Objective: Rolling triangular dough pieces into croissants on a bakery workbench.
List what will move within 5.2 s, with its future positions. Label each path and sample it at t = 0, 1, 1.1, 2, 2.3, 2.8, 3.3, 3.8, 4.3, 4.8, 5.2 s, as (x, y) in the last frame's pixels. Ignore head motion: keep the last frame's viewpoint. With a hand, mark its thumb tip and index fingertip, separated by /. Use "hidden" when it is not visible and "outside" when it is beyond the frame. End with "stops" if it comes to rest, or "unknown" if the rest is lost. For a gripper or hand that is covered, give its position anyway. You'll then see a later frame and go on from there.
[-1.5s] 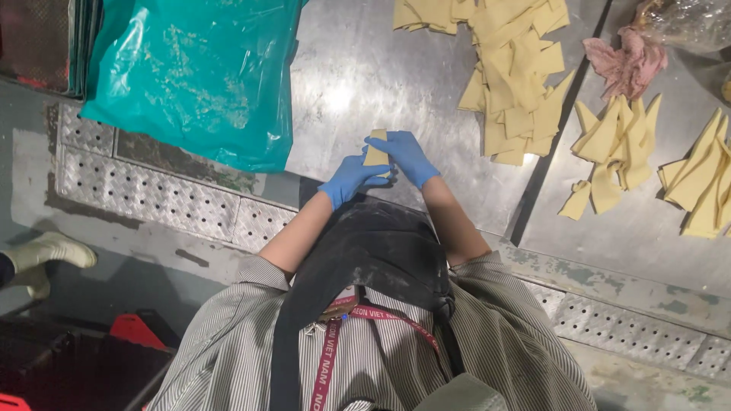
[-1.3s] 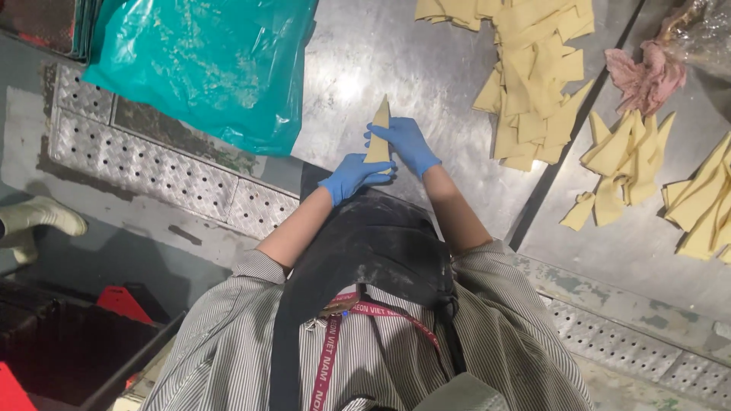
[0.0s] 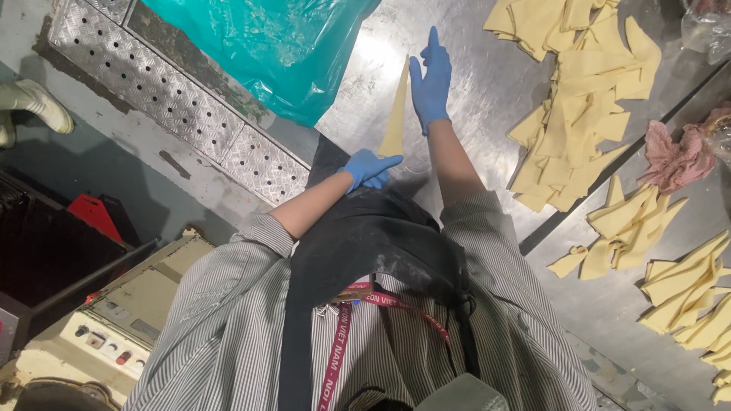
triangular croissant dough piece: (395, 120) (396, 102) (395, 104) (392, 99) (390, 99) (389, 99) (388, 98) (393, 104) (395, 88) (391, 103) (393, 104)
left hand: (402, 157)/(388, 174) (386, 135)/(384, 132) (381, 139)/(381, 134) (384, 130)/(383, 117) (382, 131)/(383, 117) (382, 126)/(385, 102) (385, 114)/(389, 89) (386, 123)/(393, 106) (393, 85)/(402, 77) (386, 105)/(397, 87) (391, 118)/(405, 89)
right hand: (411, 60)/(428, 30) (394, 141)/(398, 130) (397, 141)/(400, 137) (390, 130)/(396, 129) (386, 129)/(394, 128) (388, 119)/(394, 121) (389, 115)/(394, 114) (417, 99)/(413, 95) (402, 97)/(395, 98) (416, 116)/(412, 113) (417, 115)/(413, 105)

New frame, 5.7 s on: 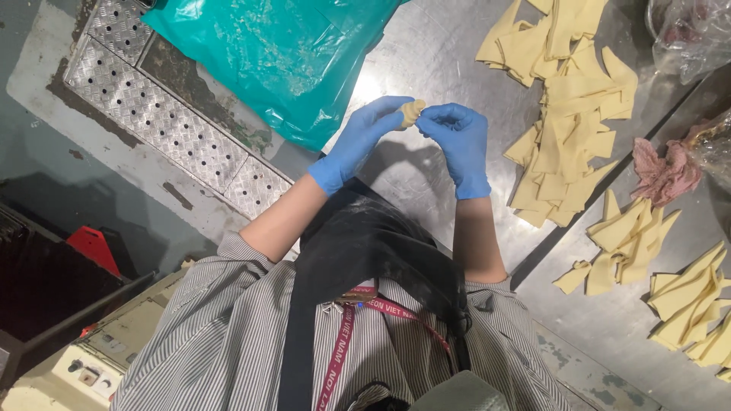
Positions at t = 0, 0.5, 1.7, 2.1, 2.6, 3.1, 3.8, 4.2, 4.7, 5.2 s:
triangular croissant dough piece: (411, 112) (393, 99) outside outside hidden hidden hidden hidden hidden hidden
triangular croissant dough piece: hidden hidden hidden hidden (607, 51) (413, 183) (414, 185) (411, 183) (409, 175) (407, 169)
left hand: (401, 119)/(413, 99) (381, 89)/(401, 94) outside (407, 104)/(413, 96) (383, 118)/(384, 108) (418, 159)/(424, 162) (413, 196)/(415, 196) (410, 197)/(414, 195) (407, 203)/(409, 204) (409, 197)/(407, 204)
right hand: (422, 122)/(422, 115) (404, 106)/(413, 94) (484, 128)/(485, 123) (528, 90)/(547, 72) (622, 50)/(619, 49) (413, 187)/(415, 172) (414, 177)/(410, 169) (412, 169)/(408, 167) (416, 132)/(414, 129) (413, 110)/(412, 111)

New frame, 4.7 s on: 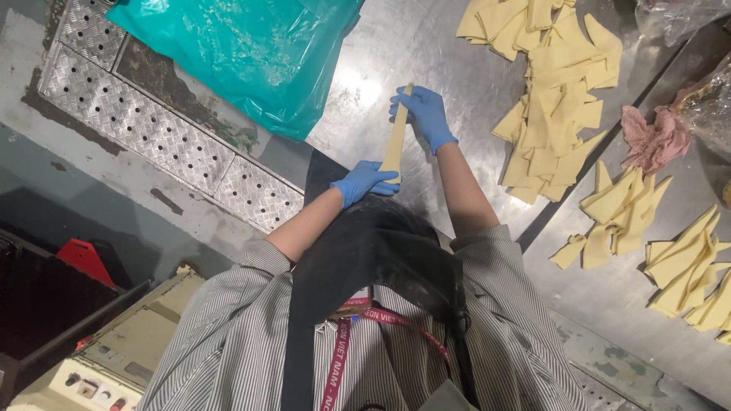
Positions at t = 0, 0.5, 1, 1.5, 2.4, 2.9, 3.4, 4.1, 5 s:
triangular croissant dough piece: (395, 143) (395, 138) (389, 129) (394, 112) stops
left hand: (395, 172)/(398, 173) (398, 167)/(396, 175) (377, 164)/(365, 162) (388, 149)/(383, 137) (380, 145)/(379, 136) (381, 140)/(381, 124) (381, 128)/(381, 107) (392, 123)/(399, 104) (388, 127)/(395, 101)
right hand: (399, 94)/(397, 91) (395, 70)/(395, 71) (403, 114)/(402, 110) (390, 152)/(396, 145) (387, 147)/(396, 145) (387, 134)/(393, 135) (386, 132)/(392, 129) (415, 113)/(410, 106) (410, 132)/(407, 128)

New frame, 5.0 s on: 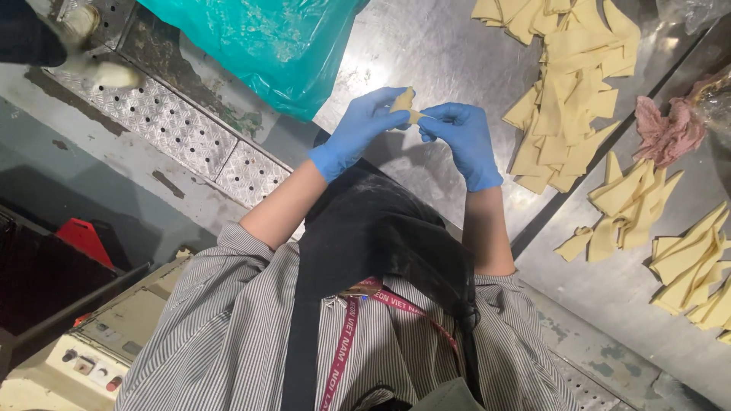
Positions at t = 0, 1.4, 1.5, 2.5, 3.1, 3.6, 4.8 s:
triangular croissant dough piece: (404, 108) (360, 67) (354, 62) outside outside stops
left hand: (404, 115)/(411, 91) (352, 75)/(356, 46) (343, 68)/(353, 47) outside outside (379, 119)/(379, 99) (403, 124)/(404, 126)
right hand: (425, 122)/(421, 118) (377, 72)/(373, 61) (369, 65)/(366, 56) (414, 71)/(414, 92) (420, 70)/(420, 77) (526, 101)/(541, 89) (411, 98)/(394, 124)

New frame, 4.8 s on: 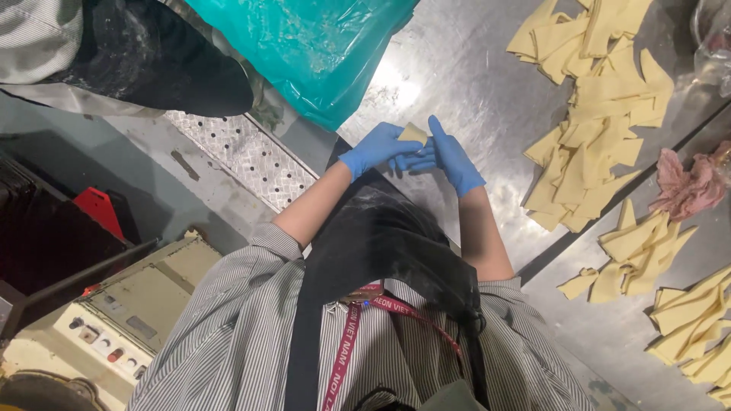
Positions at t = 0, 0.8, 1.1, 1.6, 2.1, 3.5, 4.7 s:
triangular croissant dough piece: (412, 135) (409, 115) (410, 115) (403, 121) (405, 125) (394, 101) (394, 93)
left hand: (419, 145)/(420, 146) (405, 148)/(406, 156) (406, 149)/(408, 157) (407, 150)/(407, 160) (408, 157)/(399, 175) (384, 133)/(384, 130) (390, 113)/(391, 93)
right hand: (431, 119)/(410, 142) (415, 79)/(410, 76) (414, 68)/(411, 70) (402, 64)/(406, 60) (420, 83)/(432, 64) (397, 133)/(404, 127) (391, 113)/(400, 109)

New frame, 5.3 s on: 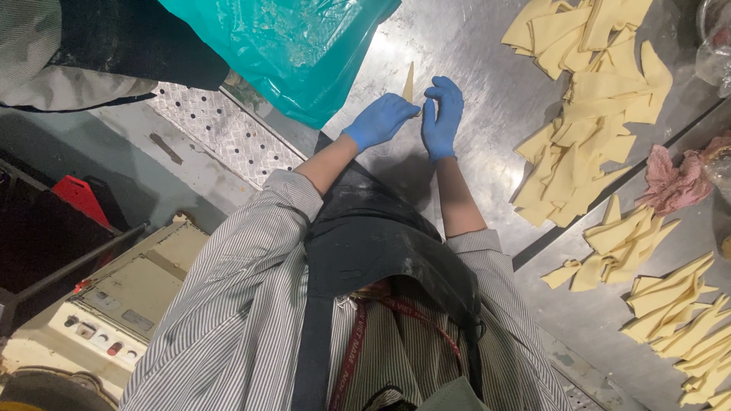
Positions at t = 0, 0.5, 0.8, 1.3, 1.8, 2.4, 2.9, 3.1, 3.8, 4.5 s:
triangular croissant dough piece: (408, 94) (423, 96) (402, 103) (385, 113) (382, 102) (378, 109) outside outside outside hidden
left hand: (408, 119)/(417, 110) (419, 85)/(430, 78) (400, 106)/(405, 84) (377, 116)/(385, 85) (387, 118)/(390, 84) (365, 96)/(389, 94) outside outside (428, 100)/(434, 85) (496, 146)/(507, 128)
right hand: (426, 100)/(427, 94) (442, 89)/(434, 81) (421, 110)/(420, 99) (407, 119)/(411, 102) (402, 118)/(403, 107) (395, 109)/(413, 104) (465, 138)/(457, 151) (471, 168)/(460, 179) (562, 167)/(578, 163) (563, 125)/(581, 108)

